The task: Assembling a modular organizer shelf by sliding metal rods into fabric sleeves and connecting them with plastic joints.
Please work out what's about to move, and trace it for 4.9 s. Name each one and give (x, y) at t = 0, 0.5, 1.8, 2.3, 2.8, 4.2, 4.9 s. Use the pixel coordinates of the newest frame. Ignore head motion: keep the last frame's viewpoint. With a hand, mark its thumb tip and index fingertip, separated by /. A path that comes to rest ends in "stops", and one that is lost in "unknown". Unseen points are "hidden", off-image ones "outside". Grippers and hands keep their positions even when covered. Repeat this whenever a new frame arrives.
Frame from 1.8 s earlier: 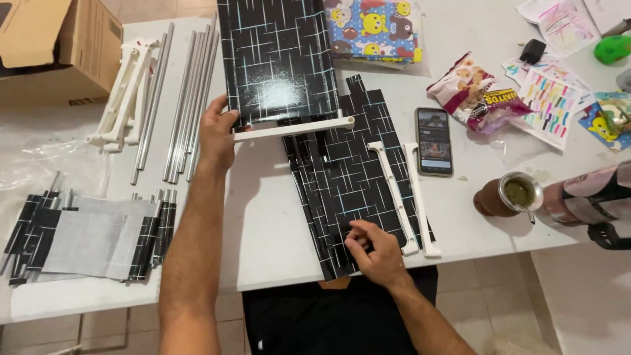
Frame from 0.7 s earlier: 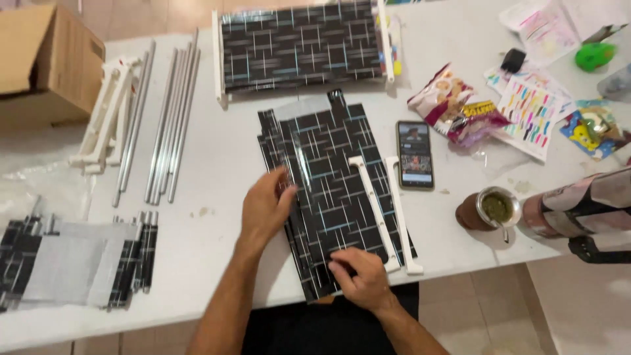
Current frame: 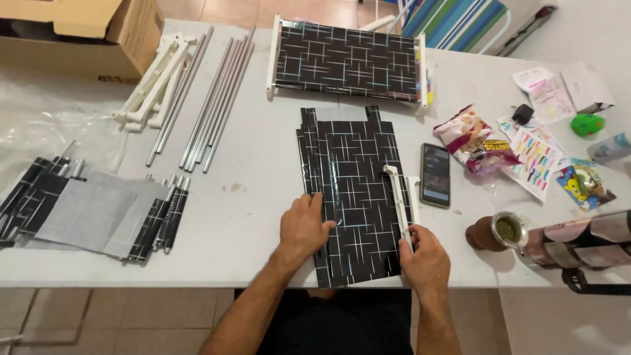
black patterned fabric sleeve sheet: (355, 202) (323, 215) (330, 211) (330, 211) (328, 210) (281, 196) (277, 161)
black fabric sheet with gray backing: (340, 114) (350, 136) (371, 162) stops
stack of black patterned fabric sheets: (310, 177) (268, 199) (298, 256) stops
silver metal rod: hidden hidden (239, 128) (264, 136) (398, 168) (409, 198) (398, 219)
silver metal rod: hidden hidden (235, 124) (261, 133) (426, 195) (436, 225) (422, 236)
white plastic connector bar: (400, 209) (411, 216) stops
left hand: (335, 223)/(319, 196) (267, 203)/(268, 185) (231, 160)/(223, 161) (259, 227)/(267, 236) (305, 212)/(294, 197) (310, 156)/(312, 161) (290, 223)/(300, 210)
right hand: (404, 241)/(410, 229) (399, 243)/(407, 231) (355, 251)/(359, 240) (353, 246)/(352, 235) (399, 233)/(383, 221) (419, 256)/(415, 245) (419, 265)/(413, 255)

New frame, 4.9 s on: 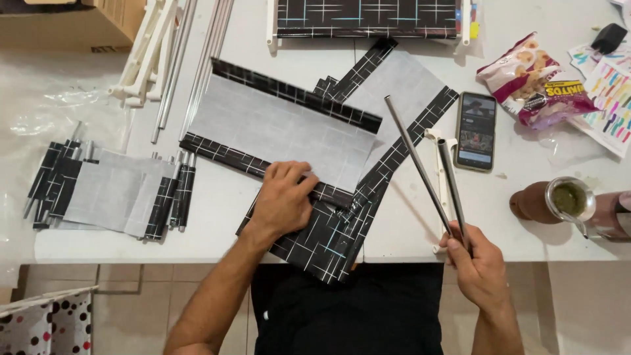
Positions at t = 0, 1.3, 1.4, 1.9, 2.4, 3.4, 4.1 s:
black patterned fabric sleeve sheet: (282, 133) (291, 134) (293, 127) (287, 140) (300, 149) (313, 167) (298, 160)
silver metal rod: (429, 187) (460, 265) (458, 260) (448, 261) (379, 222) (286, 198) (277, 196)
silver metal rod: (457, 207) (468, 271) (472, 267) (462, 264) (435, 246) (394, 217) (480, 244)
left hand: (305, 198)/(315, 183) (345, 197)/(340, 197) (351, 210)/(348, 200) (339, 205)/(335, 205) (369, 210)/(366, 213) (376, 241)/(376, 234) (384, 176)/(392, 174)
right hand: (452, 240)/(446, 228) (471, 279)/(467, 264) (469, 275)/(466, 259) (461, 270)/(456, 256) (434, 257)/(431, 248) (393, 251)/(395, 240) (488, 255)/(483, 244)

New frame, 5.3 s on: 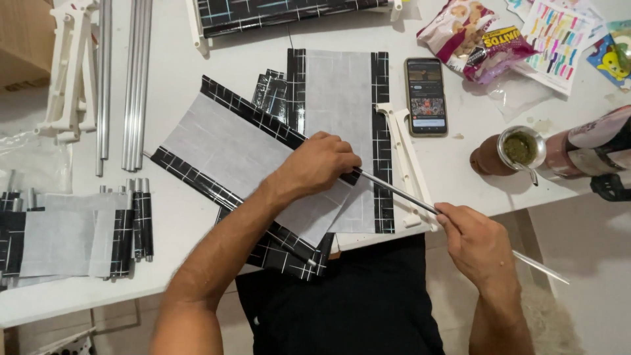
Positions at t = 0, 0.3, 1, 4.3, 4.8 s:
black patterned fabric sleeve sheet: (254, 168) (271, 169) (257, 167) (247, 137) (247, 137)
silver metal rod: (454, 221) (421, 207) (294, 138) (257, 96) (257, 96)
left hand: (354, 165)/(357, 166) (376, 182)/(369, 177) (359, 168)/(346, 158) unknown
right hand: (438, 216)/(435, 206) (407, 210)/(403, 187) (384, 188)/(388, 169) (414, 187)/(422, 181) (411, 189)/(419, 181)

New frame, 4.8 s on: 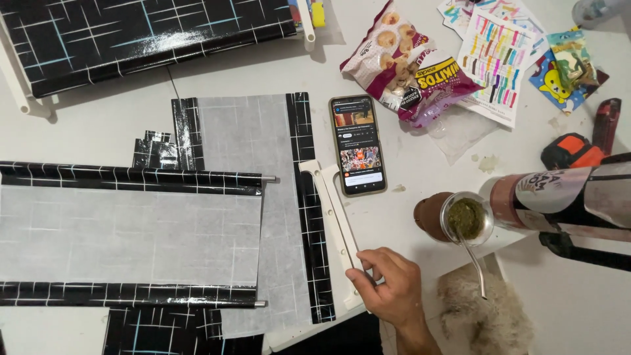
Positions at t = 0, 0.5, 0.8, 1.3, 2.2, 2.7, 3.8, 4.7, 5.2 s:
black patterned fabric sleeve sheet: (123, 237) (123, 237) (123, 237) (123, 244) outside (127, 277) (104, 312) (92, 316) (128, 279)
silver metal rod: (123, 295) (123, 295) (123, 295) (122, 295) outside (106, 219) (67, 258) (46, 269) (96, 222)
white plastic connector bar: (332, 232) (332, 232) (332, 232) (329, 244) (338, 252) (316, 242) (287, 258) (283, 266) (268, 234)
right hand: (349, 269)/(357, 259) (345, 266)/(357, 246) (350, 273)/(363, 246) (333, 289)/(350, 271) (346, 292)/(360, 285) (314, 265)/(305, 230) (276, 232)/(262, 189) (266, 243)/(258, 198) (290, 270)/(301, 252)

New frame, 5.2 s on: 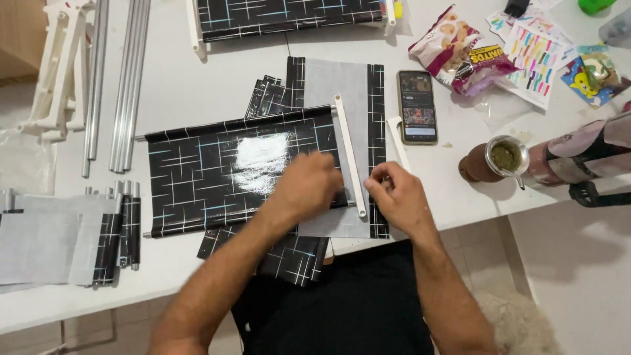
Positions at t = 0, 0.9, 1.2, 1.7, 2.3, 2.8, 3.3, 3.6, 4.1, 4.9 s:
black patterned fabric sleeve sheet: (245, 173) (240, 169) (242, 169) (243, 175) (249, 177) (250, 170) (257, 52) (281, 57) (290, 61) (270, 176)
white plastic connector bar: (350, 156) (349, 145) (349, 141) (348, 144) (357, 168) (358, 158) (303, 144) (297, 156) (299, 157) hidden
left hand: (339, 183)/(332, 189) (353, 197)/(349, 200) (355, 193)/(349, 200) (350, 196)/(351, 195) (282, 246)/(261, 211) (282, 237)/(264, 206) (194, 172)/(147, 132) (238, 127)/(191, 84) (246, 146)/(246, 142) (210, 129)/(223, 123)
right hand: (364, 183)/(371, 176) (363, 177)/(366, 165) (369, 175)/(375, 165) (362, 175)/(363, 164) (300, 126)/(295, 109) (297, 124)/(297, 110) (351, 89)/(347, 81) (347, 125)/(346, 124) (344, 135)/(353, 130) (307, 250)/(297, 231)

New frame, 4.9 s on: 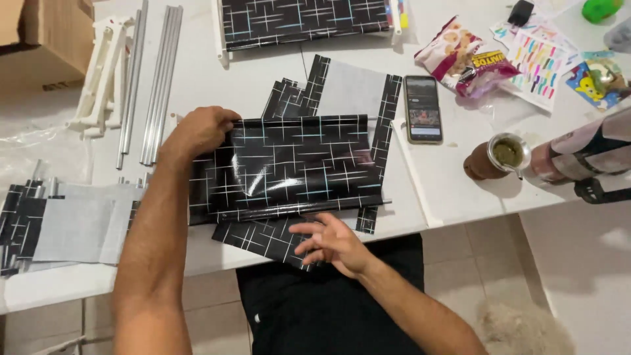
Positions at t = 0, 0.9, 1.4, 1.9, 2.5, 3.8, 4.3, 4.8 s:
smartphone: (423, 109) (421, 105) (396, 98) (330, 123) (425, 113) (484, 104) stops
purple and white snack bag: (465, 61) (465, 61) (465, 61) (465, 61) (465, 61) (442, 44) (440, 42) (471, 38)
left hand: (228, 125)/(239, 121) (351, 203)/(354, 185) (335, 184)/(343, 172) (325, 145)/(333, 133) (346, 188)/(353, 168) (467, 79)/(457, 82) (462, 74)/(456, 73) (479, 73)/(467, 75)
right hand: (314, 236)/(305, 220) (407, 137)/(446, 105) (398, 138)/(429, 108) (328, 173)/(372, 122) (409, 144)/(447, 116) (454, 188)/(448, 198) stops

